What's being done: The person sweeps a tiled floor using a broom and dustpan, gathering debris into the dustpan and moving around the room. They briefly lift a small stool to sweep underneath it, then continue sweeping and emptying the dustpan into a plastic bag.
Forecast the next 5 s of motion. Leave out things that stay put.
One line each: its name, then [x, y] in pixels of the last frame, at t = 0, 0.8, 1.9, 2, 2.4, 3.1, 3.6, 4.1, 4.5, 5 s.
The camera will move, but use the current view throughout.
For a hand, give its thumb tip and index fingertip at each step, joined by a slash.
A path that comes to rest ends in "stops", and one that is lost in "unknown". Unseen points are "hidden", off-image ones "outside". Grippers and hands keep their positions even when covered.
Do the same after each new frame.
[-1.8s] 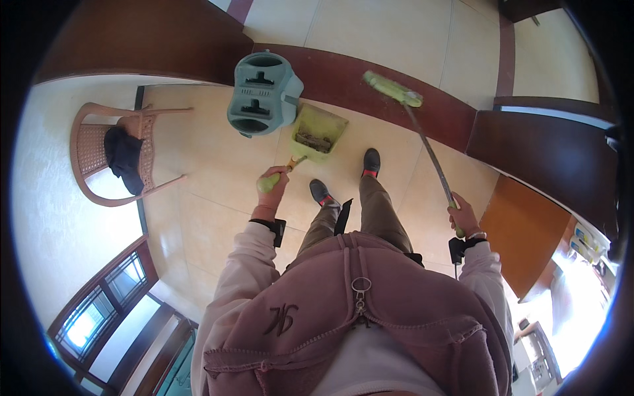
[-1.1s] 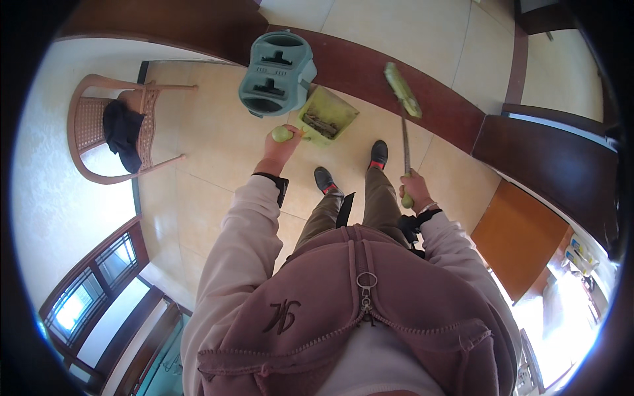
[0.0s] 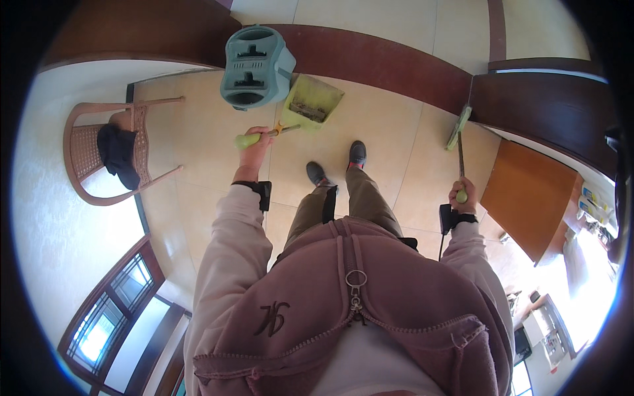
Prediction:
green broom: [461, 147] [316, 139] [492, 196] [495, 190] [464, 181] [469, 208] [443, 214] [341, 196] [408, 169] [361, 117]
green long-handled dustpan: [310, 105] [258, 165] [297, 146] [298, 145] [300, 145] [301, 146] [297, 149] [278, 163] [273, 159] [264, 158]
left hand: [267, 133]/[267, 130] [233, 189]/[233, 186] [220, 187]/[217, 182] [219, 188]/[216, 183] [220, 185]/[218, 180] [220, 182]/[218, 178] [219, 184]/[219, 180] [236, 176]/[237, 174] [236, 182]/[237, 179] [227, 205]/[226, 202]
right hand: [461, 175]/[462, 181] [331, 202]/[336, 185] [470, 224]/[473, 222] [477, 214]/[478, 211] [439, 228]/[445, 222] [437, 263]/[443, 257] [413, 248]/[420, 245] [341, 254]/[348, 242] [392, 219]/[398, 211] [359, 174]/[366, 158]

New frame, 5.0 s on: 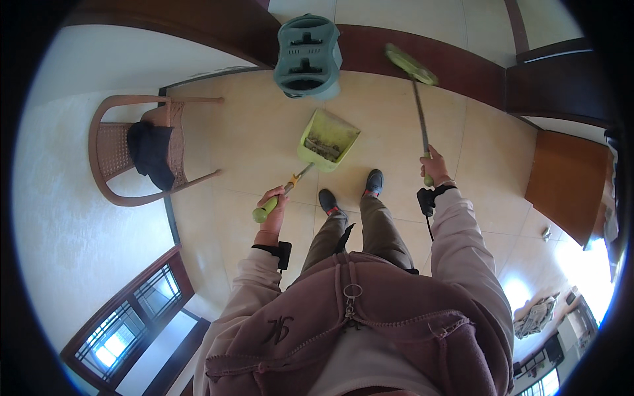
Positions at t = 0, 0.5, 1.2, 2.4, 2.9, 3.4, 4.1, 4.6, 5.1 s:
green broom: [419, 102] [387, 151] [347, 170] [269, 185] [240, 157] [242, 119] [241, 90] [235, 110] [229, 133]
green long-handled dustpan: [326, 143] [289, 162] [267, 167] [250, 154] [217, 160] [221, 150] [227, 142] [215, 153] [202, 171]
left hand: [283, 195]/[282, 192] [252, 198]/[252, 195] [237, 186]/[238, 184] [231, 162]/[231, 161] [209, 176]/[208, 174] [206, 174]/[205, 172] [207, 175]/[206, 172] [204, 178]/[203, 176] [201, 196]/[200, 194]
right hand: [422, 160]/[426, 145] [411, 234]/[416, 216] [357, 239]/[366, 224] [294, 244]/[301, 231] [267, 221]/[278, 206] [265, 153]/[268, 153] [260, 119]/[263, 118] [249, 141]/[250, 141] [256, 177]/[263, 161]

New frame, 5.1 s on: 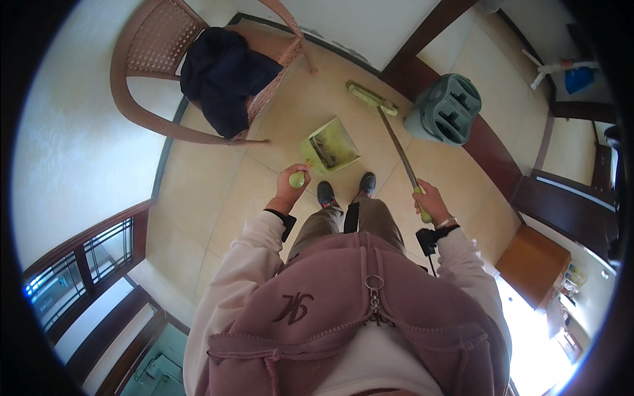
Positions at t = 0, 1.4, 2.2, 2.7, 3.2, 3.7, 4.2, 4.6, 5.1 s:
green broom: [391, 133] [389, 144] [375, 192] [379, 201] [328, 197] [364, 142] [324, 101] [280, 102] [286, 101]
green long-handled dustpan: [330, 148] [329, 160] [296, 180] [291, 179] [287, 179] [304, 138] [279, 110] [271, 104] [298, 115]
left hand: [308, 174]/[307, 171] [278, 206]/[280, 200] [260, 196]/[261, 195] [260, 187]/[259, 186] [259, 184]/[259, 183] [277, 137]/[278, 134] [265, 107]/[268, 102] [258, 108]/[259, 100] [247, 116]/[245, 104]
right hand: [414, 194]/[414, 180] [429, 216]/[427, 201] [373, 275]/[380, 262] [362, 257]/[370, 246] [358, 279]/[359, 264] [383, 192]/[382, 189] [303, 75]/[297, 87] [309, 99]/[315, 100] [384, 241]/[386, 241]

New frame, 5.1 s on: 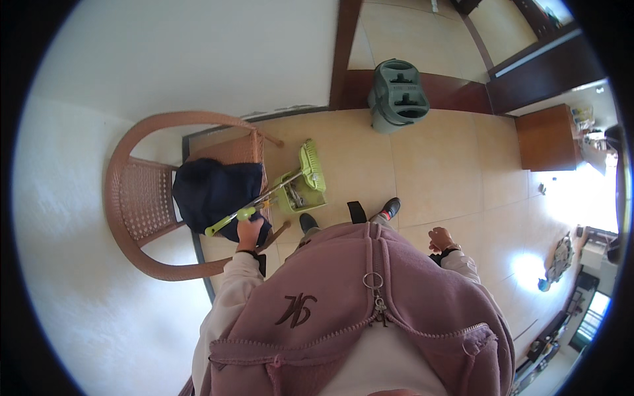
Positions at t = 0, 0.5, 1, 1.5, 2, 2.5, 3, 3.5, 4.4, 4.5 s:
green long-handled dustpan: [299, 192] [351, 177] [351, 177] hidden hidden hidden hidden hidden hidden hidden
left hand: [262, 221]/[254, 213] [361, 204]/[358, 202] [413, 153]/[411, 155] [469, 88]/[468, 88] [439, 71]/[435, 73] [453, 21]/[450, 21] [442, 8]/[439, 9] outside/[468, 1] [504, 13]/[501, 13] [507, 14]/[504, 14]
right hand: [429, 232]/[431, 230] [462, 209]/[462, 207] [456, 224]/[454, 224] [485, 206]/[483, 212] [510, 138]/[510, 143] [508, 79]/[508, 84] [502, 37]/[502, 41] [515, 44]/[515, 47] [540, 58]/[539, 59] [541, 58]/[540, 60]

